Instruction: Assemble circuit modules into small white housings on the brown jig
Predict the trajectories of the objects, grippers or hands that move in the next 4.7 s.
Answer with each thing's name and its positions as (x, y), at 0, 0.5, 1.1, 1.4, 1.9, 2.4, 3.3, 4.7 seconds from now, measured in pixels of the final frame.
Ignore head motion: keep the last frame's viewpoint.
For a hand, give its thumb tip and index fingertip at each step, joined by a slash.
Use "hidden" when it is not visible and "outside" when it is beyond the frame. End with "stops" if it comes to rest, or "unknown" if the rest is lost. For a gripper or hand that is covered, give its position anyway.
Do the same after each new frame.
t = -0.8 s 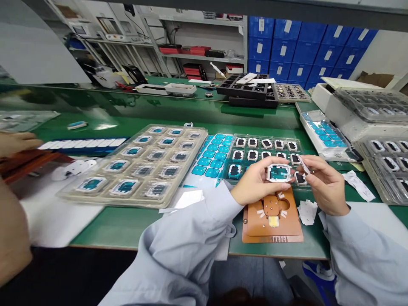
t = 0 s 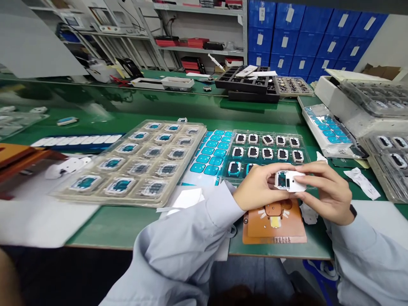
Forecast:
white housing with teal insert: (282, 180) (287, 181) (286, 191) (284, 191) (285, 192) (283, 189) stops
white-backed circuit module plate: (295, 181) (300, 178) (298, 191) (297, 193) (297, 193) (295, 188) stops
left hand: (298, 198)/(299, 171) (303, 203)/(302, 164) (297, 211)/(309, 173) (292, 216)/(311, 175) (293, 214)/(309, 174) (294, 211)/(309, 173) (295, 202)/(306, 170) (297, 202)/(306, 172)
right hand: (296, 190)/(296, 179) (300, 186)/(298, 177) (304, 195)/(299, 192) (303, 197)/(297, 194) (302, 199)/(296, 195) (301, 194)/(296, 191) stops

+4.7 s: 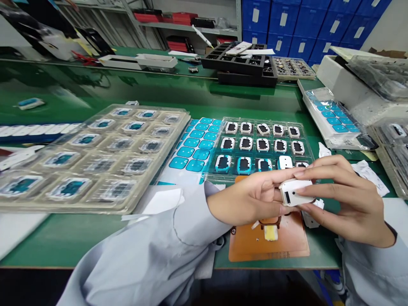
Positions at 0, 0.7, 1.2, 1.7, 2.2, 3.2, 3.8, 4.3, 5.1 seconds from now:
white housing with teal insert: (282, 192) (282, 192) (282, 191) (283, 192) (294, 189) (298, 190) stops
left hand: (304, 214)/(313, 170) (304, 213)/(313, 171) (304, 214)/(314, 170) (303, 214)/(311, 168) (301, 215)/(311, 167) (304, 209)/(314, 168) (298, 210)/(315, 169) (298, 211)/(321, 176) (303, 211)/(316, 168)
right hand: (302, 199)/(299, 197) (302, 199)/(298, 196) (302, 199)/(297, 197) (308, 198)/(303, 190) (312, 183)/(310, 178) (314, 186)/(311, 179) (310, 187)/(311, 179) (308, 187)/(310, 185) (305, 187)/(304, 182)

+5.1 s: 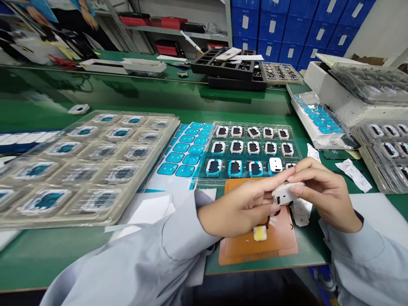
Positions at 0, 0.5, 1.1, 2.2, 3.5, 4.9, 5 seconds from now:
white housing with teal insert: (286, 192) (287, 192) (289, 188) (283, 202) (286, 214) stops
white-backed circuit module plate: (288, 194) (289, 194) (291, 187) (292, 204) (297, 214) (299, 218) (299, 218)
left hand: (289, 210)/(301, 168) (288, 211)/(295, 164) (284, 201)/(294, 161) (291, 219)/(300, 202) (292, 232)/(295, 220) (298, 246)/(303, 209) (300, 247)/(302, 213)
right hand: (290, 187)/(288, 183) (292, 200)/(288, 180) (294, 212)/(285, 171) (301, 220)/(288, 214) (296, 226)/(293, 226) (298, 202)/(299, 202) (295, 202)/(298, 201)

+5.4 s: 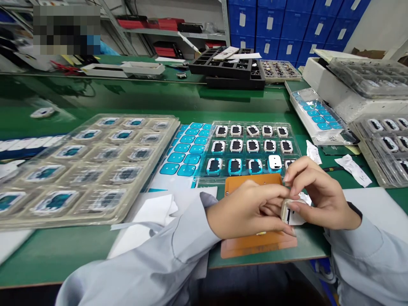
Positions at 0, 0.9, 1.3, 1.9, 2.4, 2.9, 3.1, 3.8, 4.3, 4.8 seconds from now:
white housing with teal insert: (286, 211) (287, 214) (288, 215) (287, 210) (297, 211) (296, 203) (295, 198) (293, 195) (294, 200) (295, 202)
white-backed circuit module plate: (296, 213) (297, 217) (296, 221) (296, 216) (327, 203) hidden hidden hidden hidden hidden
left hand: (297, 238)/(298, 212) (295, 240)/(300, 215) (297, 246)/(297, 233) (298, 238)/(287, 225) (297, 236)/(304, 197) (291, 234)/(292, 190) (293, 227)/(290, 185) (291, 224)/(287, 184) (294, 228)/(291, 187) (291, 221)/(296, 187)
right hand: (288, 204)/(293, 200) (303, 223)/(299, 226) (301, 231)/(299, 230) (307, 221)/(304, 223) (341, 197)/(346, 200) (302, 204)/(307, 203) (299, 202)/(301, 202) (307, 213)/(304, 218) (304, 222)/(307, 218) (305, 228)/(308, 215)

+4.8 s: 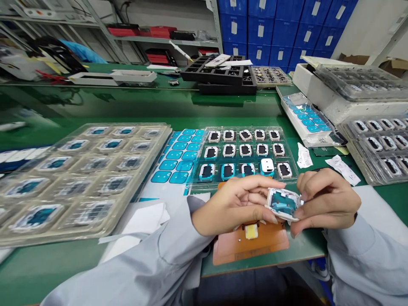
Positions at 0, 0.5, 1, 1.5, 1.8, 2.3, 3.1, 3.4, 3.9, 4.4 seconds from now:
white housing with teal insert: (284, 204) (284, 206) (285, 201) (288, 211) (289, 212) (288, 204) (286, 204) (287, 201) (280, 194) hidden
left hand: (279, 224)/(285, 189) (280, 230)/(285, 191) (282, 225)/(280, 195) (284, 235)/(270, 215) (281, 231)/(271, 219) (279, 221)/(272, 227) (280, 224)/(279, 194) (284, 218)/(287, 192) (282, 219)/(283, 182) (192, 144)/(185, 139)
right hand: (293, 229)/(295, 216) (293, 234)/(291, 195) (289, 221)/(292, 185) (301, 240)/(289, 193) (302, 240)/(288, 193) (298, 232)/(284, 189) (297, 231)/(284, 191) (298, 226)/(287, 187) (284, 214)/(288, 182) (283, 185)/(279, 172)

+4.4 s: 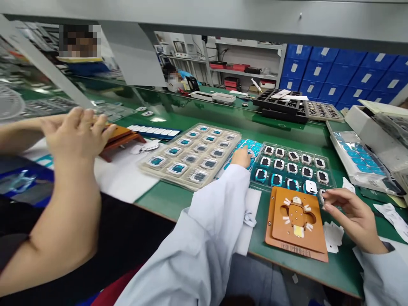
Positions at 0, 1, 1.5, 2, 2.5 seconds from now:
white-backed circuit module plate: (322, 198) (323, 196) (318, 190) (313, 184) (318, 187)
left hand: (253, 152)/(249, 147) (253, 160)/(248, 155) (287, 184)/(288, 170) (297, 178)/(298, 169) (308, 183)/(308, 185)
right hand: (327, 205)/(326, 193) (324, 199)/(323, 198) (309, 193)/(308, 180) (309, 184)/(311, 171) (312, 187)/(317, 181)

